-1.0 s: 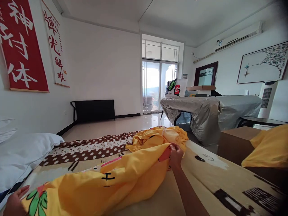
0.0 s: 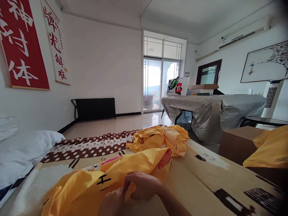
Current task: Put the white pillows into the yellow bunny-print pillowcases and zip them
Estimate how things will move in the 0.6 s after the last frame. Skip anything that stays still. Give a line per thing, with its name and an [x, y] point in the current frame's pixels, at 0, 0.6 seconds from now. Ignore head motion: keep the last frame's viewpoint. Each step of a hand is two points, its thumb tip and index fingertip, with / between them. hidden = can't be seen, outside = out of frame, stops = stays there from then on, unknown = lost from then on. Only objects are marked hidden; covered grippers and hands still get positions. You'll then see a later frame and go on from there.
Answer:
yellow bunny-print pillowcase: [112, 180] [117, 195]
left hand: [122, 198]/[128, 188] [93, 195]/[103, 182]
right hand: [133, 197]/[125, 192] [151, 173]/[141, 170]

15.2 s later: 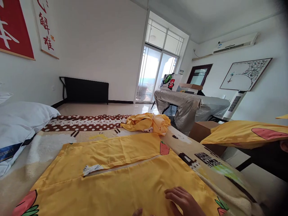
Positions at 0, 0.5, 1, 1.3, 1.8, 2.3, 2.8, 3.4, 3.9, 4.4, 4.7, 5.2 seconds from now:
yellow bunny-print pillowcase: [124, 179] [122, 177] [121, 176] [123, 176] [128, 180] [125, 181] [128, 180] [126, 181] [124, 181] [121, 183] [124, 184] [125, 185]

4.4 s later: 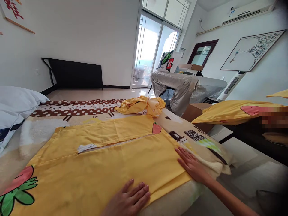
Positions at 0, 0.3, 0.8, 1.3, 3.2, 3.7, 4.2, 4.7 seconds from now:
yellow bunny-print pillowcase: [115, 157] [115, 157] [117, 158] [119, 154] [115, 158] [118, 150] [118, 150] [116, 148]
right hand: [177, 160]/[174, 149] [157, 155]/[150, 147] [149, 158]/[144, 148] [140, 163]/[134, 149] [149, 117]/[149, 115] [125, 125]/[120, 120] [129, 125]/[127, 121] [147, 123]/[145, 121]

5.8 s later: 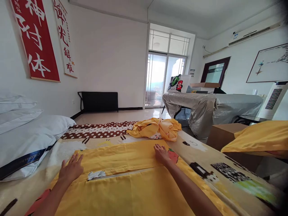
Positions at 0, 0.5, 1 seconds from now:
yellow bunny-print pillowcase: [124, 180] [125, 186] [124, 183]
left hand: [80, 166]/[85, 154] [104, 157]/[102, 151] [79, 159]/[81, 153]
right hand: [157, 154]/[152, 149] [136, 152]/[136, 147] [164, 150]/[161, 145]

